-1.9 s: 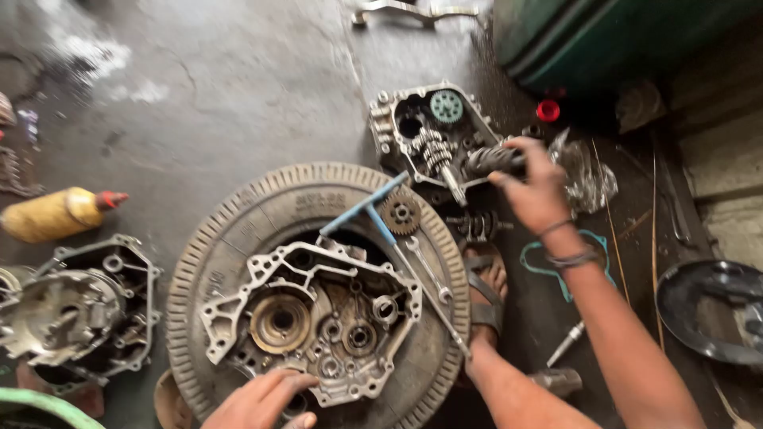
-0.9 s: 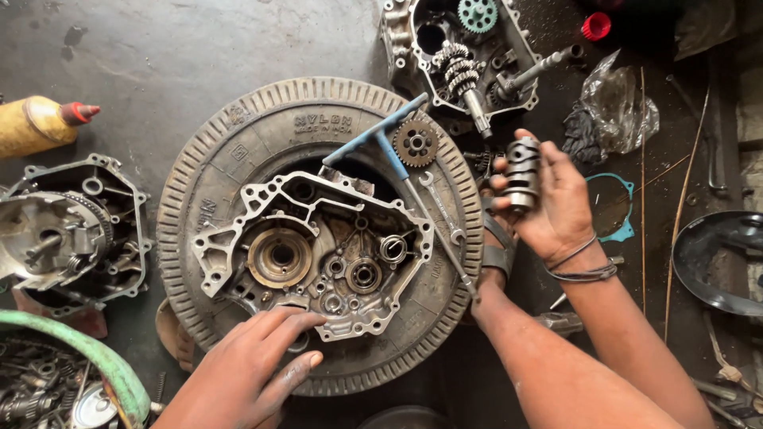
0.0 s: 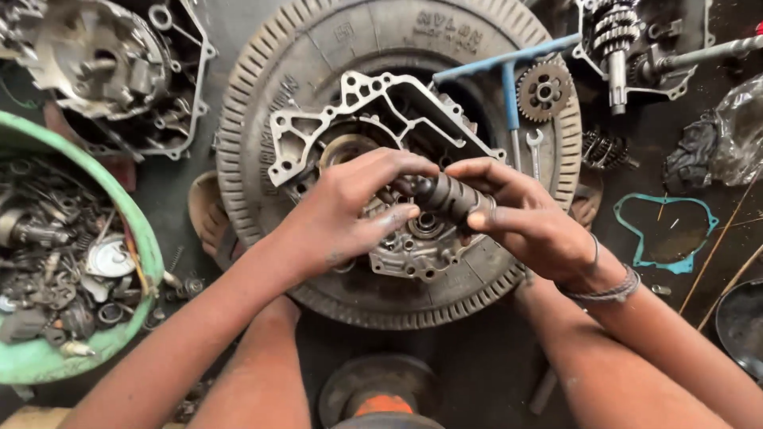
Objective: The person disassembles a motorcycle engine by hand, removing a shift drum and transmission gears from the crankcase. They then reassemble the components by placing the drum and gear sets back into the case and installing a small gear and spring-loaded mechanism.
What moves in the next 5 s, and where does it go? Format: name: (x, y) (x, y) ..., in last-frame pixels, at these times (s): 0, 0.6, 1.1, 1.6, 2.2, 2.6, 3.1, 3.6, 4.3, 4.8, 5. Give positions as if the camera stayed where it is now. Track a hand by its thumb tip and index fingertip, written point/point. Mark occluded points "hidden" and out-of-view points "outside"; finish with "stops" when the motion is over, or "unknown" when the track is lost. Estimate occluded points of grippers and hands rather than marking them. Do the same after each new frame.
grooved steel shift drum: (451, 198) (386, 249) (445, 224) (443, 224) (398, 230) (391, 251) (394, 261) (392, 260) (390, 254) (387, 251) (384, 251)
blue T-handle socket wrench: (511, 113) (511, 113) (511, 113) (511, 113) (511, 113) (511, 113) (511, 113) (561, 70) (565, 256) (530, 260) (641, 247)
left hand: (411, 217)/(426, 169) (399, 258)/(413, 199) (396, 247)/(410, 203) (360, 218)/(368, 170) (349, 219)/(360, 176) (356, 268)/(385, 206) (361, 266)/(400, 230) (362, 258)/(399, 226) (364, 269)/(397, 235) (360, 270)/(399, 207) (377, 279)/(397, 220)
right hand: (472, 220)/(444, 175) (460, 282)/(412, 230) (446, 239)/(441, 207) (443, 242)/(436, 210) (420, 247)/(394, 212) (403, 269)/(376, 232) (507, 130)/(521, 123) (557, 100)/(561, 108) (548, 251)/(554, 273) (520, 230)/(547, 246) (593, 234)/(582, 267)

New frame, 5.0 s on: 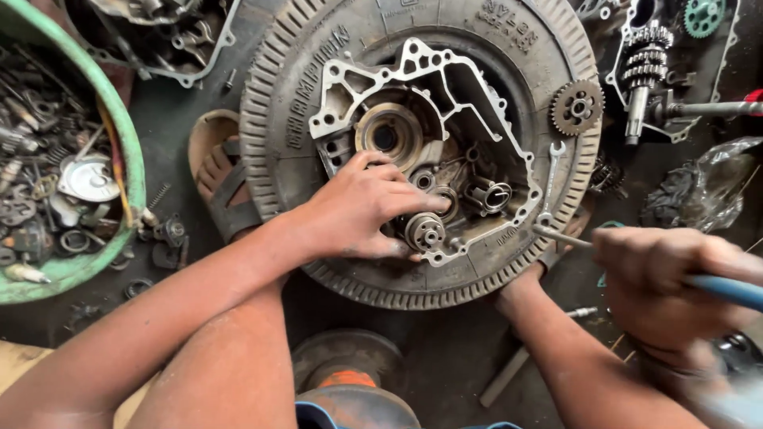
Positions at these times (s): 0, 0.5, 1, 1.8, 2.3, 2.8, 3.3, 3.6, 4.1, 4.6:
blue T-handle socket wrench: (703, 284) (543, 270) (667, 213) (617, 278) (576, 260) (564, 245) (626, 256) (574, 249) (667, 277) (571, 294)
left hand: (405, 255)/(448, 202) (394, 249)/(447, 168) (411, 240)/(462, 154) (400, 235)/(447, 148) (404, 241)/(445, 148) (398, 230)/(445, 146) (393, 235)/(446, 144) (396, 234)/(450, 149) (386, 235)/(447, 154) (390, 233)/(455, 170)
right hand: (672, 260)/(631, 290) (571, 235)/(591, 267) (676, 189)/(642, 254) (576, 247)/(591, 257) (580, 233)/(605, 252) (549, 235)/(557, 244) (480, 253)/(496, 259) (457, 255)/(477, 261) (492, 255)/(509, 265) (562, 237)/(573, 257)

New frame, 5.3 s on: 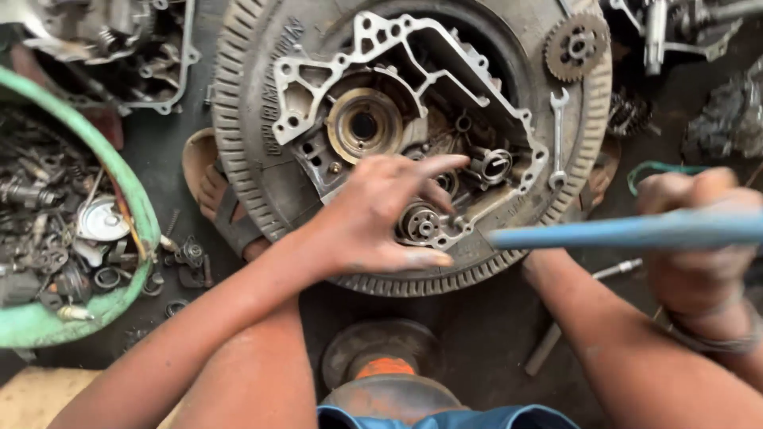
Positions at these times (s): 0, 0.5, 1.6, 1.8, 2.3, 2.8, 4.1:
blue T-handle socket wrench: (662, 230) (656, 184) (620, 239) (625, 231) (590, 244) (627, 263) (668, 220)
left hand: (438, 259)/(457, 159) (426, 242)/(458, 201) (418, 236)/(445, 199) (425, 235)/(448, 205) (411, 253)/(436, 180) (373, 225)/(406, 179) (399, 248)/(438, 188)
right hand: (674, 173)/(679, 221) (700, 204)/(648, 251) (634, 285)/(607, 275) (632, 272)/(608, 262) (596, 265)/(572, 259) (600, 255)/(611, 262) (435, 252)/(466, 243)

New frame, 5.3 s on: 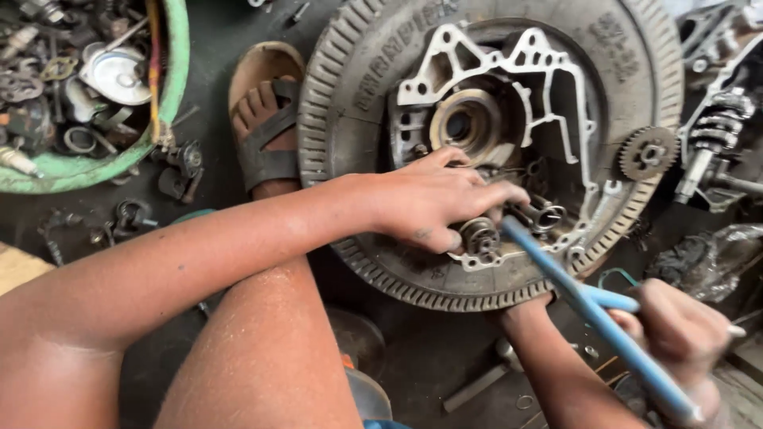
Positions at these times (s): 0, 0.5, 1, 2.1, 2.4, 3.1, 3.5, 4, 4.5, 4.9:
grooved steel shift drum: (478, 235) (484, 230) (475, 232) (484, 234) (479, 231) (486, 227) (488, 240) (491, 235) (542, 232) hidden
blue T-handle socket wrench: (608, 304) (705, 297) (717, 273) (714, 380) (640, 306) (627, 278) (615, 295) (660, 343) (677, 293) hidden
left hand: (444, 242)/(530, 199) (446, 239)/(520, 192) (444, 236)/(524, 172) (442, 220)/(532, 199) (441, 233)/(525, 195) (436, 228)/(551, 163) (463, 258)/(540, 189) (452, 245)/(542, 196) (533, 275)/(631, 188) (538, 309)/(623, 257)
right hand: (473, 265)/(504, 264) (475, 263)/(505, 263) (484, 253)/(514, 253) (488, 254)/(517, 254) (485, 254)/(516, 254) (485, 254)/(517, 253) (491, 248)/(522, 249) (496, 251)/(523, 253) (496, 250)/(521, 254) (551, 295)/(559, 303)

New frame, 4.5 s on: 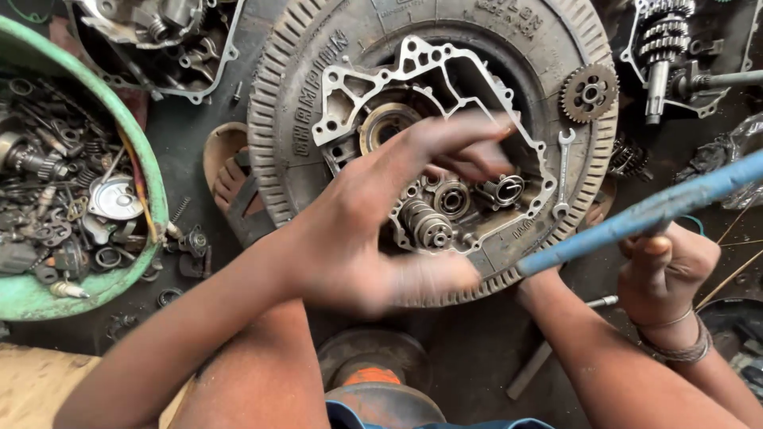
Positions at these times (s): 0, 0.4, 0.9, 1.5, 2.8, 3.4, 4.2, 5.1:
grooved steel shift drum: (426, 224) hidden hidden hidden (443, 229) (441, 231) (456, 238) (412, 229)
blue T-handle socket wrench: (653, 220) hidden hidden hidden (619, 277) (664, 298) (641, 306) (603, 278)
left hand: (442, 264)/(479, 156) (479, 290)/(528, 216) (472, 292)/(509, 229) (467, 276)/(488, 222) (426, 254)/(457, 203) (414, 248)/(472, 185) (433, 250)/(528, 198) (397, 252)/(420, 211)
right hand: (458, 239)/(493, 232) (531, 263)/(555, 266) (579, 244)/(573, 263) (599, 262)/(588, 277) (582, 274)/(589, 260) (623, 297)/(629, 286) (546, 181)/(530, 184) (596, 206)/(583, 193)

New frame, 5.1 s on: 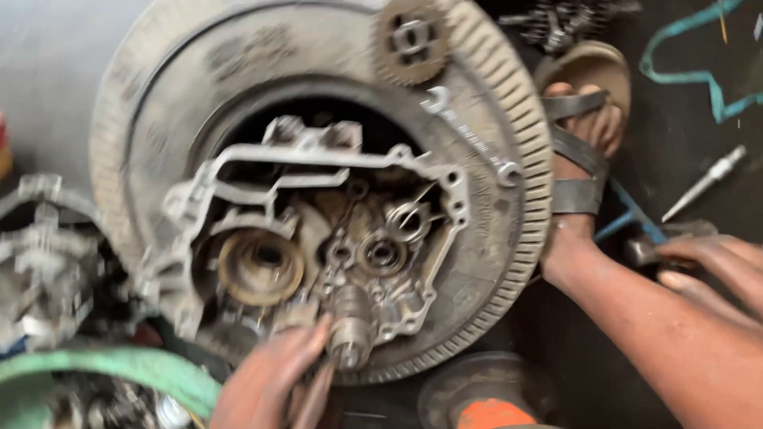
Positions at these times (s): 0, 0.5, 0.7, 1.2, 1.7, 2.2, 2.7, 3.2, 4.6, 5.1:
grooved steel shift drum: (349, 327) (352, 324) (328, 339) (335, 319) (321, 323) (313, 315) (311, 326) (306, 355) stops
blue T-handle socket wrench: (620, 219) (593, 249) (585, 259) stops
transmission shaft with dark gear cluster: (570, 20) (570, 20) (570, 20) (570, 20) (570, 20) (570, 20) (521, 49) (602, 34) (257, 335) (236, 300)
left hand: (333, 374)/(321, 332) (348, 384)/(352, 363) (326, 392)/(324, 380) (358, 379)/(362, 362) (313, 381)/(333, 325) (328, 360)/(340, 317) (335, 383)/(327, 345) (283, 400)/(277, 365) (238, 316)/(284, 255) (187, 265)/(253, 239)
right hand: (531, 159)/(518, 142) (541, 144)/(534, 123) (542, 128)/(541, 106) (517, 130)/(539, 102) (499, 123)/(488, 100) (489, 156)/(493, 107) (498, 78)/(548, 16) (587, 20)/(592, 8) (535, 74)/(521, 66) (549, 74)/(572, 40)

